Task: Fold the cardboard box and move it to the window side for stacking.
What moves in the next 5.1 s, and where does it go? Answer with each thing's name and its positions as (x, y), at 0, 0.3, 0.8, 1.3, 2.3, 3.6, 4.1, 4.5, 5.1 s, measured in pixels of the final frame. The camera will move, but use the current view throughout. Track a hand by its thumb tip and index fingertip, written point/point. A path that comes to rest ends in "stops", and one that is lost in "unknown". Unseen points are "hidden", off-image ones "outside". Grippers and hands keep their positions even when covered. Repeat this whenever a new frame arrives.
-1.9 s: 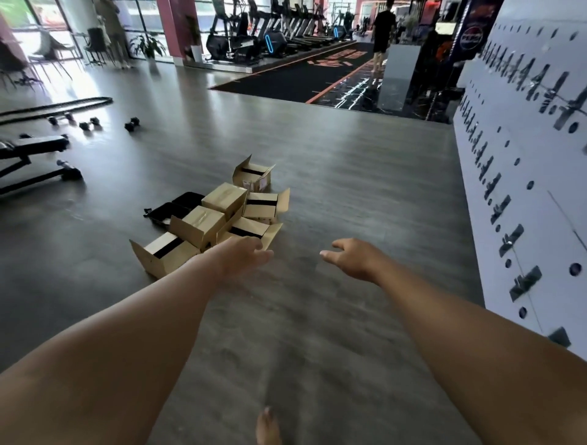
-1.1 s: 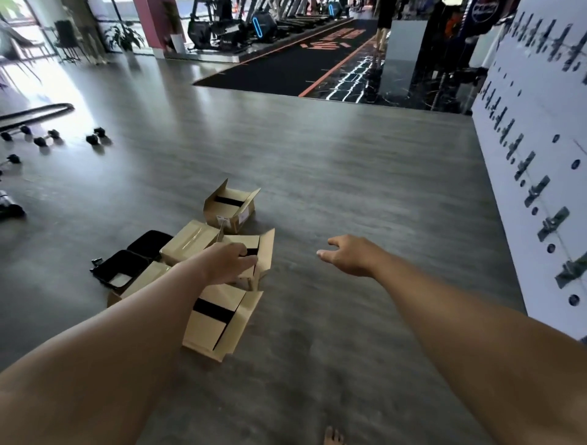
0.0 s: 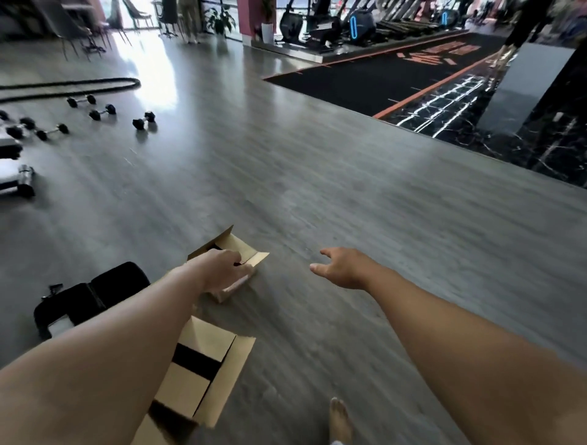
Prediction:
brown cardboard box with white label: (234, 257) (234, 257) (234, 257) (234, 257) (227, 266) (265, 246) (266, 250) (262, 242) (263, 238)
left hand: (250, 263)/(236, 273) (271, 221)/(259, 230) (238, 201)/(227, 209) (233, 223)/(227, 232) (221, 269)/(204, 268) (268, 245)/(249, 241) (269, 245)/(249, 241) (270, 244)/(268, 237) (256, 241)/(255, 243)
right hand: (310, 264)/(321, 247) (311, 209)/(317, 201) (271, 188)/(272, 184) (255, 210)/(255, 208) (244, 256)/(243, 247) (268, 227)/(269, 214) (263, 226)/(265, 215) (270, 238)/(263, 227) (284, 222)/(278, 221)

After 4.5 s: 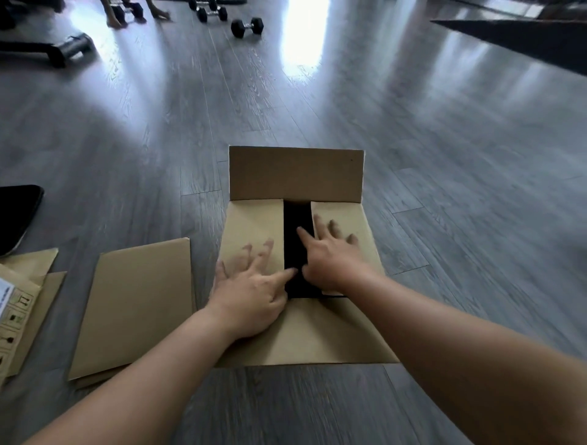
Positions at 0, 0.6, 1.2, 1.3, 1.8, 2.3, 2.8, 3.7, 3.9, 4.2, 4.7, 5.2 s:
brown cardboard box with white label: (298, 257) (301, 251) (298, 256) (300, 255) (327, 236) (340, 220) stops
stack of flat cardboard sheets: (136, 305) (136, 305) (136, 305) (136, 305) (136, 305) (136, 305) (125, 305) (138, 315) (127, 300) (89, 269) (133, 210) (284, 244)
left hand: (288, 291)/(296, 264) (225, 266)/(223, 272) (241, 334)/(207, 297) (241, 330)/(212, 293) (268, 287)/(240, 240) (151, 304)/(131, 265) (89, 358)/(78, 357) (100, 357)/(90, 350) (89, 349)/(69, 336) (36, 321)/(25, 310) (98, 259)/(53, 210) (290, 299)/(271, 267)
right hand: (304, 266)/(302, 225) (367, 237)/(351, 225) (346, 315)/(350, 253) (349, 320)/(355, 249) (374, 284)/(384, 236) (194, 292)/(189, 245) (170, 336)/(189, 319) (185, 312)/(204, 302) (181, 305)/(191, 291) (153, 280)/(161, 270) (200, 216)/(207, 206) (323, 240)/(335, 229)

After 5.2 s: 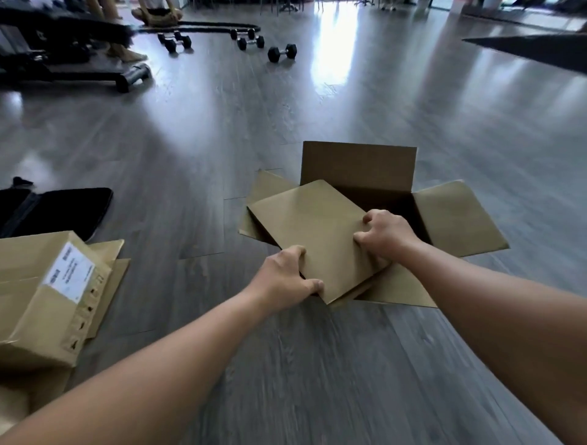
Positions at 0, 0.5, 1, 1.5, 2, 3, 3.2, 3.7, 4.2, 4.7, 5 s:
brown cardboard box with white label: (376, 216) (376, 216) (354, 222) (330, 242) (279, 239) (282, 234) (280, 231) (275, 228) (278, 249) (295, 265) (298, 265)
stack of flat cardboard sheets: (318, 237) (337, 229) (349, 227) (320, 242) (320, 242) hidden hidden hidden hidden hidden hidden
left hand: (324, 281)/(307, 255) (307, 272)/(311, 263) (308, 278)/(303, 256) (269, 280)/(270, 255) (213, 281)/(214, 273) (190, 275)/(217, 246) (195, 273)/(220, 250) (207, 267)/(215, 251) (217, 275)/(213, 245) (231, 275)/(229, 244) (250, 276)/(235, 251)
right hand: (353, 235)/(363, 226) (313, 277)/(319, 239) (364, 279)/(326, 249) (349, 276)/(340, 262) (299, 268)/(297, 258) (356, 260)/(332, 242) (353, 260)/(333, 245) (326, 231)/(348, 214) (329, 237)/(338, 221) (341, 226)/(347, 202) (340, 251)/(334, 233)

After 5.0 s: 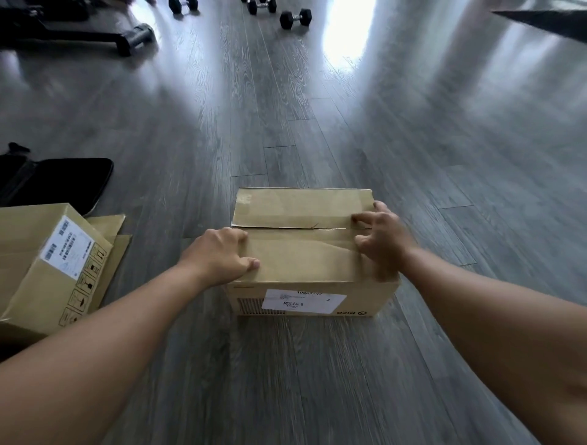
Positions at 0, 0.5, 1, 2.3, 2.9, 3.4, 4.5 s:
brown cardboard box with white label: (307, 250) (303, 249) (256, 246) hidden hidden hidden hidden
left hand: (260, 262)/(244, 233) (257, 244)/(239, 216) (206, 237)/(191, 228) unknown
right hand: (358, 240)/(352, 219) (341, 237)/(352, 215) (293, 226)/(302, 202) unknown

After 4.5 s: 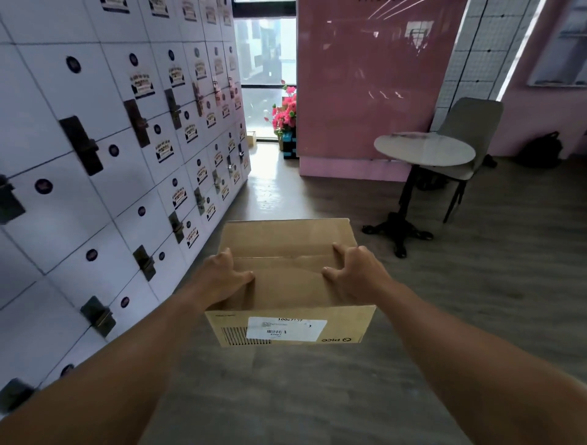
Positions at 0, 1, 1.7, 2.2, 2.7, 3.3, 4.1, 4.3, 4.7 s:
brown cardboard box with white label: (289, 280) (290, 143) (282, 117) (277, 107) (272, 95) (265, 88) (257, 85) (254, 85) (256, 90)
left hand: (254, 272)/(239, 265) (275, 142)/(267, 141) (271, 116)/(265, 116) (268, 106)/(263, 107) (263, 95)/(258, 96) (258, 88)/(254, 89) (250, 86)/(246, 86) (249, 86)/(245, 87) (250, 90)/(247, 91)
right hand: (321, 268)/(334, 245) (305, 141)/(312, 135) (292, 115)/(295, 113) (285, 106)/(289, 105) (279, 94)/(282, 93) (272, 87)/(274, 87) (262, 85)/(264, 85) (261, 86)/(263, 85) (262, 91)/(264, 91)

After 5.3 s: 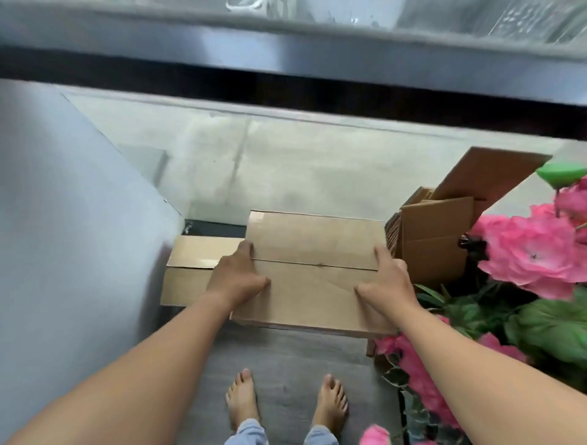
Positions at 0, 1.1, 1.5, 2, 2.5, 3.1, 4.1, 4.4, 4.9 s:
brown cardboard box with white label: (314, 273) (308, 281) (309, 281) (316, 286) (316, 286) (316, 286) hidden hidden hidden
left hand: (269, 278)/(257, 252) (273, 287)/(273, 273) (272, 289)/(273, 274) (277, 263)/(268, 257) (351, 201)/(330, 185) unknown
right hand: (359, 288)/(372, 251) (336, 294)/(349, 266) (337, 291)/(347, 267) (335, 263)/(348, 250) (435, 225)/(449, 218) unknown

